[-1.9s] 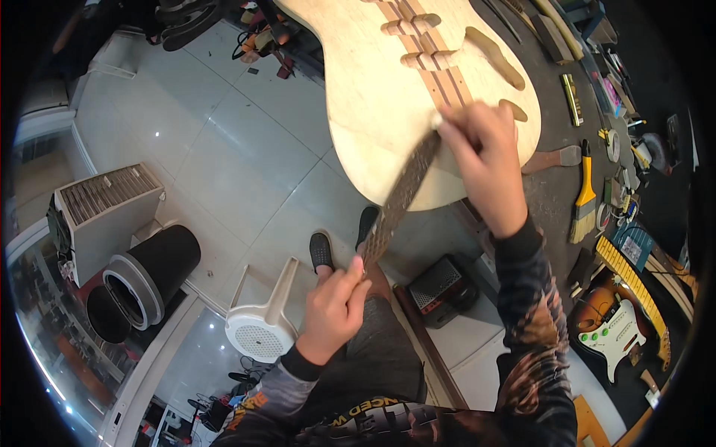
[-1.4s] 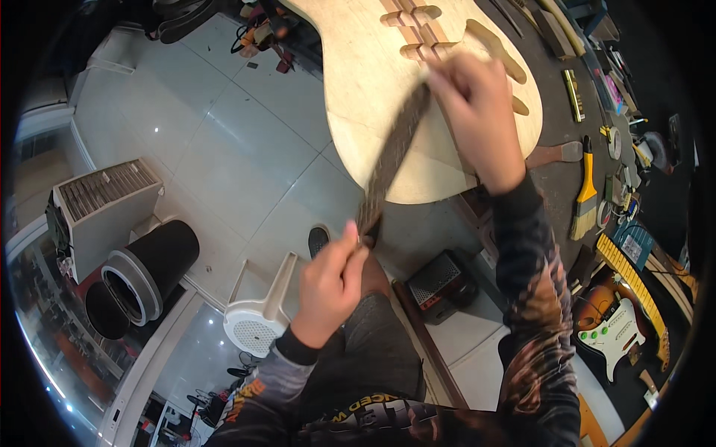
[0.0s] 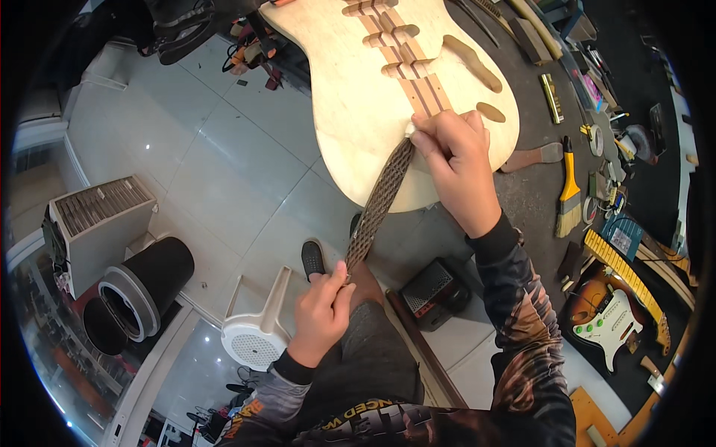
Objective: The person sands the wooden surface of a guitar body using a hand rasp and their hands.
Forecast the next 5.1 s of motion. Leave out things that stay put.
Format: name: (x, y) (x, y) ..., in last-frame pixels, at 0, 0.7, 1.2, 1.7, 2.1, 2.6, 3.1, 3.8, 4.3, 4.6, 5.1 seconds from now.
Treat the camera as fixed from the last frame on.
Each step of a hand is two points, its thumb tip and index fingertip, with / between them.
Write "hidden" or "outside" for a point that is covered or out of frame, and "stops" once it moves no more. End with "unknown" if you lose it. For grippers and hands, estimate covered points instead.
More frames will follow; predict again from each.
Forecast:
metal saw rasp with white tip: (378, 206) (365, 196) (360, 189) (350, 143) (345, 139) (349, 191) (246, 227) (207, 310) (202, 329) (188, 303) (123, 187)
left hand: (345, 274)/(339, 250) (343, 269)/(335, 244) (340, 267)/(333, 240) (337, 240)/(328, 212) (334, 239)/(325, 212) (334, 260)/(324, 233) (255, 305)/(240, 283) (229, 357)/(217, 343) (227, 373)/(217, 362) (197, 341)/(191, 331) (108, 216)/(110, 207)
right hand: (415, 126)/(420, 124) (404, 110)/(409, 108) (402, 103)/(408, 102) (387, 60)/(395, 56) (382, 61)/(397, 67) (386, 94)/(394, 94) (397, 154)/(389, 99) (324, 216)/(303, 188) (392, 130)/(389, 87) (320, 276)/(291, 263) (368, 211)/(401, 207)

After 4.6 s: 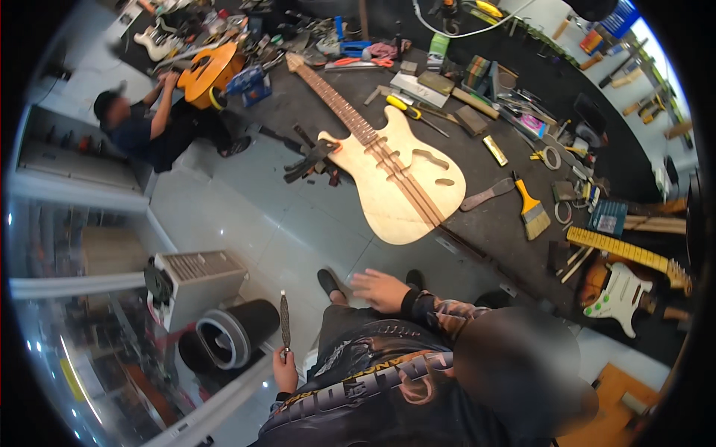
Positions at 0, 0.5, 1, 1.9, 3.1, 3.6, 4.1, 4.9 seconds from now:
metal saw rasp with white tip: (285, 327) (238, 251) (236, 187) (248, 150) (243, 143) (284, 82) (377, 216) (395, 232)
left hand: (289, 353)/(284, 348) (225, 268)/(225, 263) (219, 196)/(221, 195) (230, 144)/(234, 143) (221, 124)/(227, 125) (253, 52)/(266, 55) (361, 174)/(375, 184) (376, 191)/(389, 204)
right hand: (376, 291)/(359, 284) (403, 257)/(423, 251) (407, 241)/(427, 247) (411, 244)/(427, 254) (343, 260)/(349, 259) (317, 271)/(326, 269) (398, 285)/(410, 275) (419, 287)/(427, 286)

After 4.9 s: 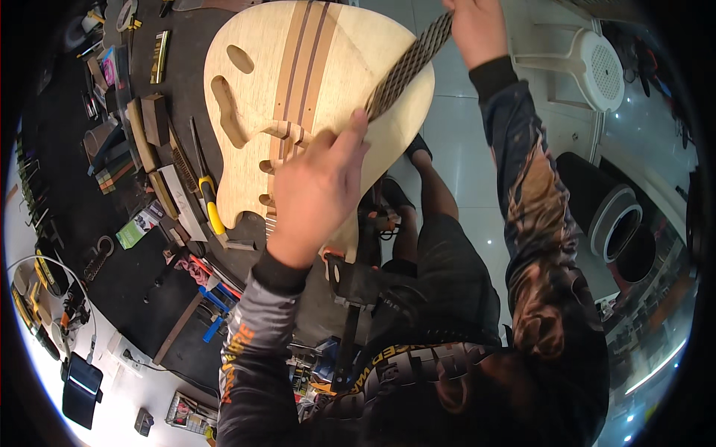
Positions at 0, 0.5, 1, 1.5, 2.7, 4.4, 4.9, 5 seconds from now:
metal saw rasp with white tip: (401, 76) (401, 68) (395, 111) (404, 103) (393, 113) (395, 134) (396, 124) (396, 142)
left hand: (356, 156)/(361, 120) (361, 143)/(363, 108) (349, 183)/(356, 148) (363, 178)/(366, 139) (357, 177)/(357, 145) (356, 202)/(357, 171) (351, 191)/(354, 160) (354, 213)/(357, 181)
right hand: outside outside (446, 7)/outside outside (441, 3)/outside (442, 17)/(424, 6) (440, 15)/(421, 3) (449, 36)/(431, 27)

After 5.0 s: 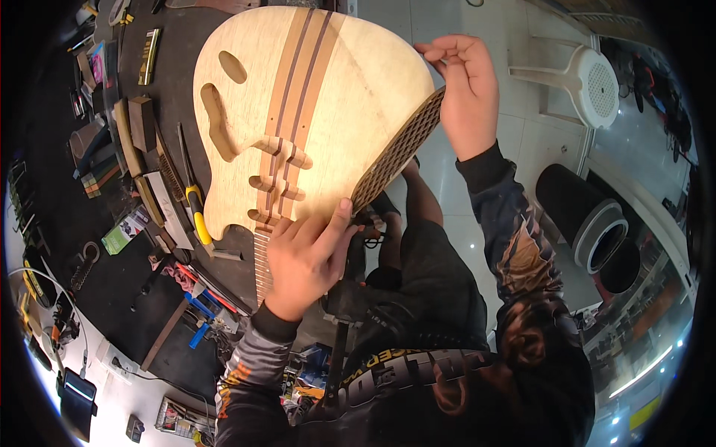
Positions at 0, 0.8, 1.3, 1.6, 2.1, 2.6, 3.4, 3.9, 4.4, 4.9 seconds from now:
metal saw rasp with white tip: (390, 161) (398, 72) (409, 93) (395, 157) (403, 136) (413, 99) (408, 138) (399, 148) (408, 134) (428, 113)
left hand: (344, 229)/(349, 199) (354, 149)/(360, 109) (356, 174)/(371, 131) (341, 216)/(354, 179) (340, 206)/(359, 167) (351, 174)/(370, 134) (340, 203)/(362, 165) (330, 211)/(350, 176) (335, 194)/(360, 158) (347, 180)/(376, 143)
right hand: (452, 54)/(435, 44) outside (472, 3)/outside (464, 47)/(451, 35) (477, 44)/(470, 29) (486, 20)/(478, 8) (484, 47)/(473, 34) (482, 60)/(467, 47) (493, 64)/(479, 50) (506, 57)/(493, 45)

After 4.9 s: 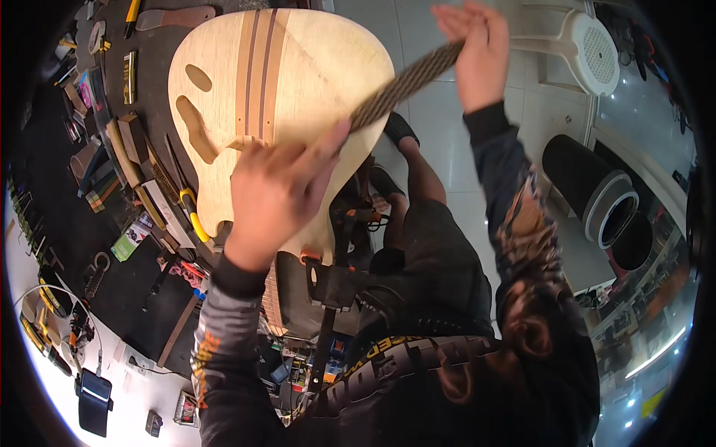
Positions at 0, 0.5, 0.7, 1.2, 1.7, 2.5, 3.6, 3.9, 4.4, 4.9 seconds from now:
metal saw rasp with white tip: (395, 92) (398, 77) (373, 145) (366, 136) (365, 133) (357, 64) (346, 81) (356, 43) (362, 61) (363, 95)
left hand: (322, 169)/(341, 129) (325, 164)/(345, 121) (307, 209)/(322, 175) (311, 205)/(320, 170) (313, 200)/(320, 162) (312, 160)/(314, 116) (313, 165)/(310, 123) (316, 136)/(315, 92) (319, 148)/(321, 107) (323, 176)/(325, 135)
right hand: (477, 21)/(461, 11) (476, 12)/(460, 4) (455, 49)/(437, 40) (436, 27)/(413, 21) (425, 14)/(403, 10) outside outside outside outside outside

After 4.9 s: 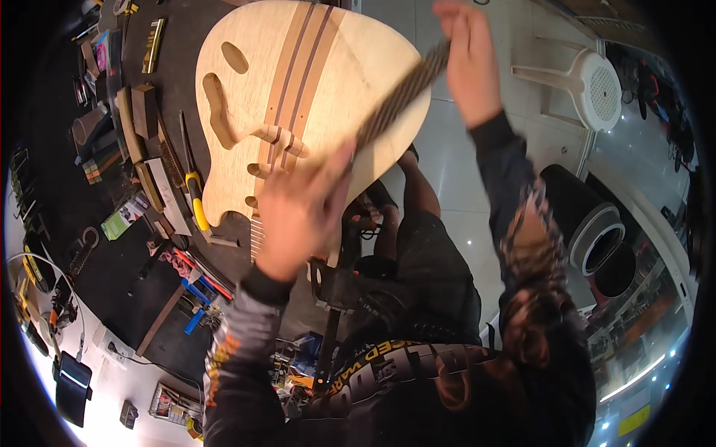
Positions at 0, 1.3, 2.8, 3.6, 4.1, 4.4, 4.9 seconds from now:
metal saw rasp with white tip: (393, 106) (389, 101) (379, 104) (387, 139) (386, 124) (384, 76) (378, 69)
left hand: (342, 177)/(353, 138) (336, 178)/(349, 138) (327, 177)/(337, 137) (330, 207)/(340, 168) (332, 195)/(343, 156) (330, 152)/(339, 112) (321, 145)/(330, 101)
right hand: (454, 18)/(441, 9) (457, 13)/(443, 2) (460, 18)/(442, 2) (462, 46)/(444, 24) (465, 32)/(448, 13) outside outside

